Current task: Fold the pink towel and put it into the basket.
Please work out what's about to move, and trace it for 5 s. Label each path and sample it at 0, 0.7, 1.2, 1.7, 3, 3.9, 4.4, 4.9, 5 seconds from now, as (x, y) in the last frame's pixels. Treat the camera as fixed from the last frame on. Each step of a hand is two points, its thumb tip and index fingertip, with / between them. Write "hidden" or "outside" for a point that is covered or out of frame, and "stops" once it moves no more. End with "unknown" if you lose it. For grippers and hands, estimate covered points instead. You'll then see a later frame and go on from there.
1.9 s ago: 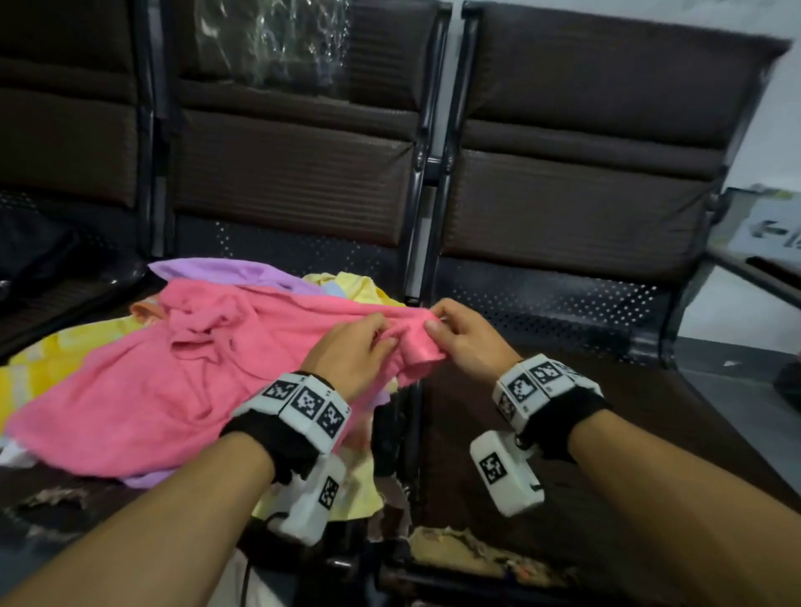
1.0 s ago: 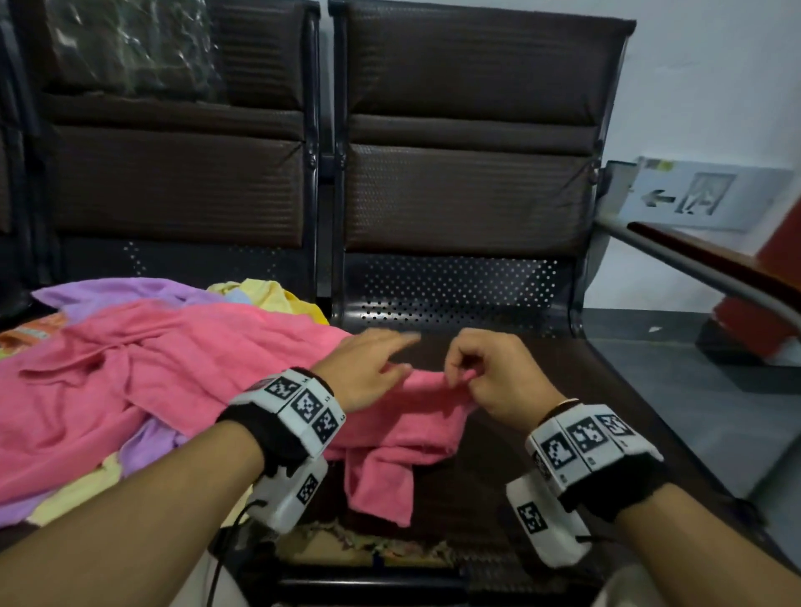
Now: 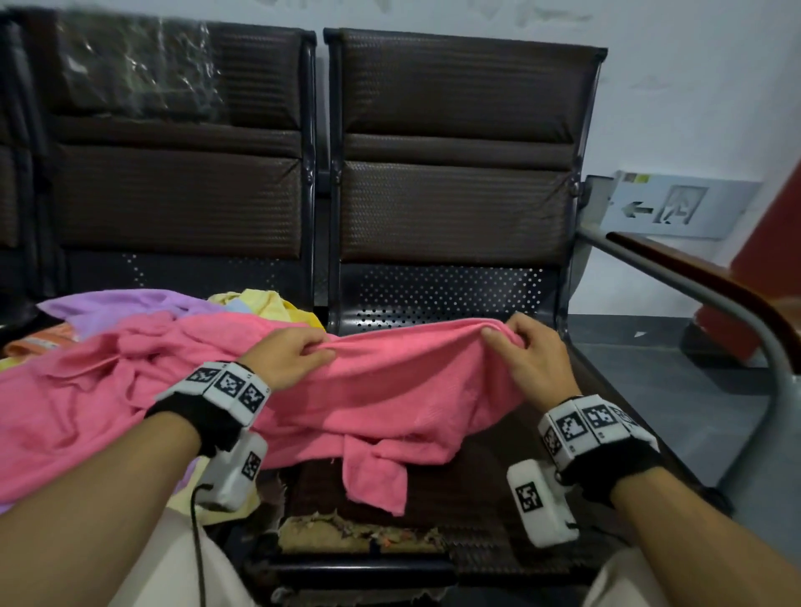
pink towel: (382, 394) (392, 384) (401, 402) (401, 395) (412, 412) (398, 419) (370, 405) stops
left hand: (334, 353)/(325, 363) (384, 332)/(388, 330) (377, 345)/(385, 345) (371, 362)/(355, 367) (382, 321)/(377, 318) (401, 352)/(409, 347) (321, 303)/(336, 314) (275, 308)/(279, 329) (269, 312)/(272, 329)
right hand: (485, 329)/(505, 349) (449, 299)/(445, 315) (451, 317)/(460, 291) (450, 302)/(453, 325) (437, 380)/(423, 348) (402, 346)/(406, 352) (416, 411)/(458, 409) (487, 424)/(474, 395) (497, 432)/(480, 405)

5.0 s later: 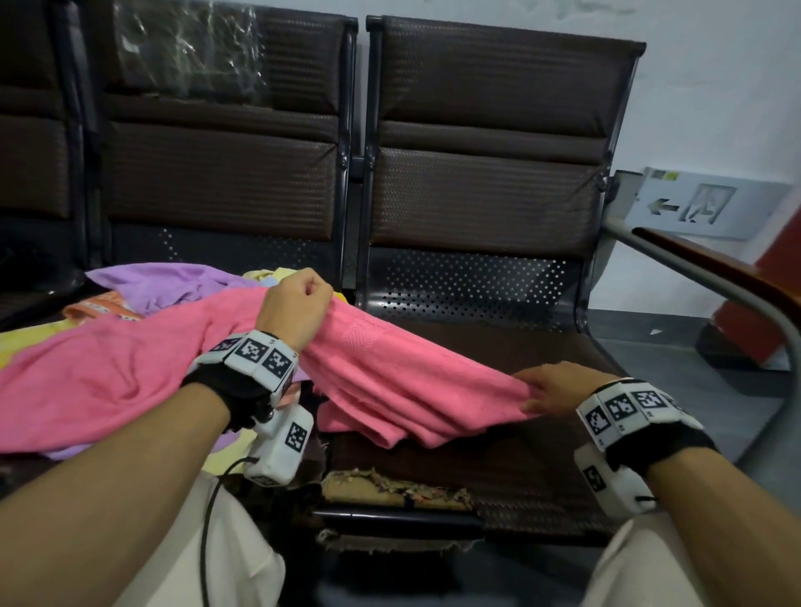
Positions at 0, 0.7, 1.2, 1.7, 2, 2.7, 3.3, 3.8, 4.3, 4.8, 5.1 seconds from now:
pink towel: (400, 378) (404, 367) (445, 365) (440, 334) (427, 365) (419, 383) (425, 400) (433, 401) (423, 393) (418, 397) (413, 392)
left hand: (317, 284)/(321, 300) (288, 287)/(293, 277) (335, 264)/(354, 260) (282, 192)/(298, 183) (316, 257)/(331, 247) (330, 282)/(340, 274) (398, 299)/(405, 294) (426, 312)/(439, 308) (395, 302)/(421, 295) (407, 329)/(409, 318) (386, 291)/(399, 292)
right hand: (522, 408)/(505, 383) (524, 325)/(538, 324) (583, 277)/(579, 272) (609, 220)/(612, 214) (556, 279)/(563, 283) (529, 304)/(524, 299) (456, 322)/(459, 319) (427, 326)/(451, 317) (442, 358)/(443, 350) (447, 324)/(444, 332) (456, 363)/(471, 353)

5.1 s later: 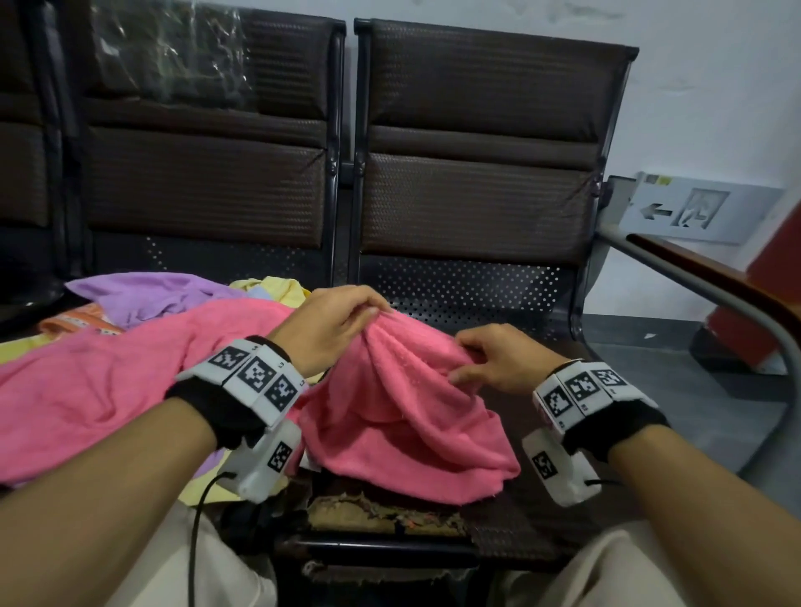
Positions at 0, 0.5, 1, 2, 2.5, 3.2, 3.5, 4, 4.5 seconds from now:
pink towel: (403, 413) (406, 413) (426, 331) (470, 491) (447, 417) (445, 415) (455, 422) (441, 407) (435, 413)
left hand: (374, 307)/(388, 307) (380, 323)/(385, 312) (351, 182)/(363, 174) (395, 422)/(417, 415) (391, 350)/(402, 344) (434, 482)/(431, 435) (402, 410)/(397, 408) (397, 392)/(398, 382) (419, 398)/(411, 377)
right hand: (447, 380)/(463, 371) (463, 344)/(474, 332) (498, 195)/(508, 199) (520, 451)/(519, 441) (483, 372)/(486, 358) (496, 442)/(472, 432) (492, 431)/(475, 415) (476, 399)/(495, 392) (463, 372)/(477, 370)

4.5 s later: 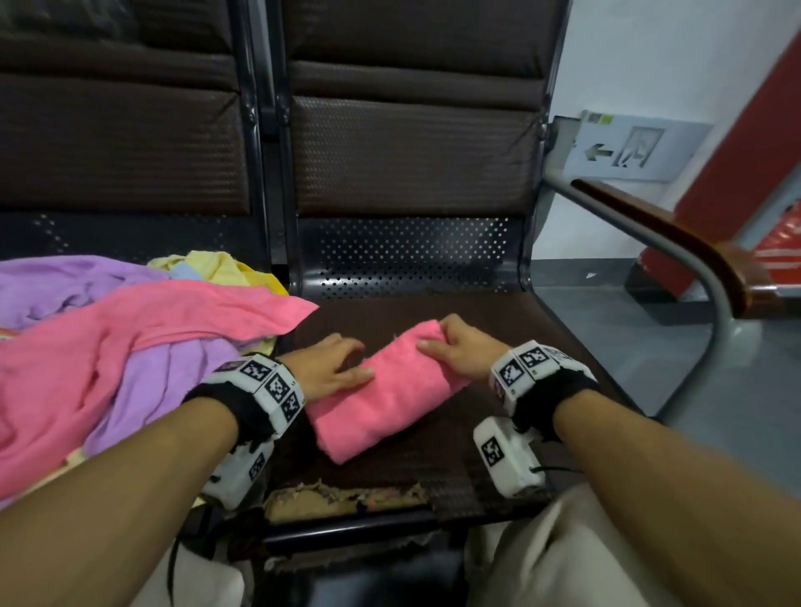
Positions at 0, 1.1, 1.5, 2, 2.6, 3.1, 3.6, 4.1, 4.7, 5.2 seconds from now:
pink towel: (388, 392) outside outside outside outside hidden hidden hidden hidden hidden
pink towel: (106, 340) (106, 340) (106, 340) (106, 340) (106, 340) (106, 340) (40, 377) (124, 344) (342, 363) (323, 376)
left hand: (372, 374)/(363, 350) outside outside outside (645, 381)/(659, 380) (209, 369)/(231, 358) (121, 389)/(107, 372) (167, 284)/(168, 296) (323, 307)/(316, 306) (319, 303)/(306, 329)
right hand: (415, 343)/(430, 337) outside outside outside (682, 383)/(666, 379) (304, 315)/(302, 314) (203, 334)/(205, 326) (264, 261)/(268, 266) (392, 320)/(394, 299) (425, 399)/(429, 388)

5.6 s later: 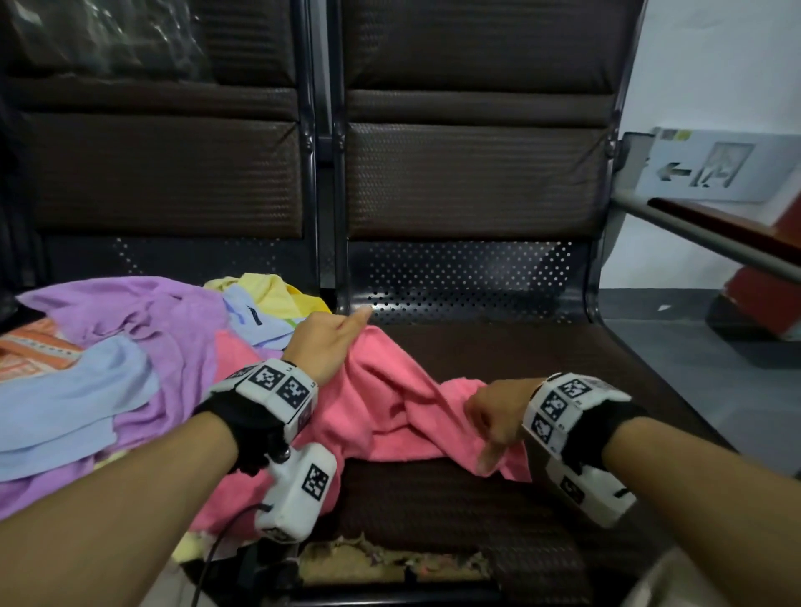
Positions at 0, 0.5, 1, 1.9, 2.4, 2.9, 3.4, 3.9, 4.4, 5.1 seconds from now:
pink towel: (376, 407) (367, 408) (362, 411) (411, 382) (403, 411) (385, 408) (383, 379) (375, 391) (377, 408) (400, 419)
left hand: (367, 304)/(333, 341) (342, 294)/(365, 314) (384, 296)/(373, 331) (359, 340)/(360, 358) (365, 346)/(361, 368) (373, 314)/(374, 340) (353, 326)/(351, 333) (350, 282)/(352, 283) (346, 300)/(353, 300) (399, 335)/(399, 341)
right hand: (482, 472)/(491, 438) (455, 409)/(463, 407) (387, 325)/(379, 331) (463, 280)/(465, 271) (486, 448)/(496, 416) (410, 312)/(401, 303) (437, 282)/(444, 309) (437, 310)/(426, 291) (414, 349)/(403, 352) (396, 335)/(404, 345)

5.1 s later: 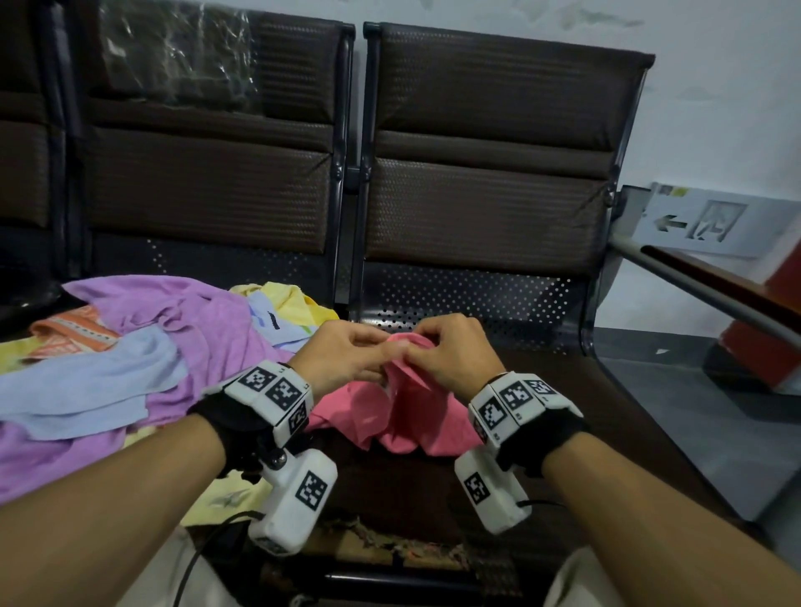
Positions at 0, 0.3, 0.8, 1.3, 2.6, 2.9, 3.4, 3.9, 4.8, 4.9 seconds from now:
pink towel: (403, 403) (395, 394) (380, 383) (369, 400) (412, 386) (406, 424) (402, 443) (394, 460) (392, 454) (392, 451)
left hand: (406, 342)/(405, 348) (361, 317)/(367, 324) (299, 264)/(316, 274) (269, 277)/(283, 277) (282, 236)/(294, 234) (323, 306)/(324, 303) (349, 304)/(362, 305) (388, 344)/(396, 339) (359, 337)/(386, 330) (351, 339)/(384, 312)
right hand: (403, 344)/(409, 354) (403, 343)/(418, 354) (416, 371)/(436, 391) (474, 403)/(474, 392) (539, 256)/(552, 257) (520, 346)/(517, 344) (470, 351)/(447, 333) (408, 362)/(435, 368) (430, 397)/(447, 373) (439, 388)/(439, 343)

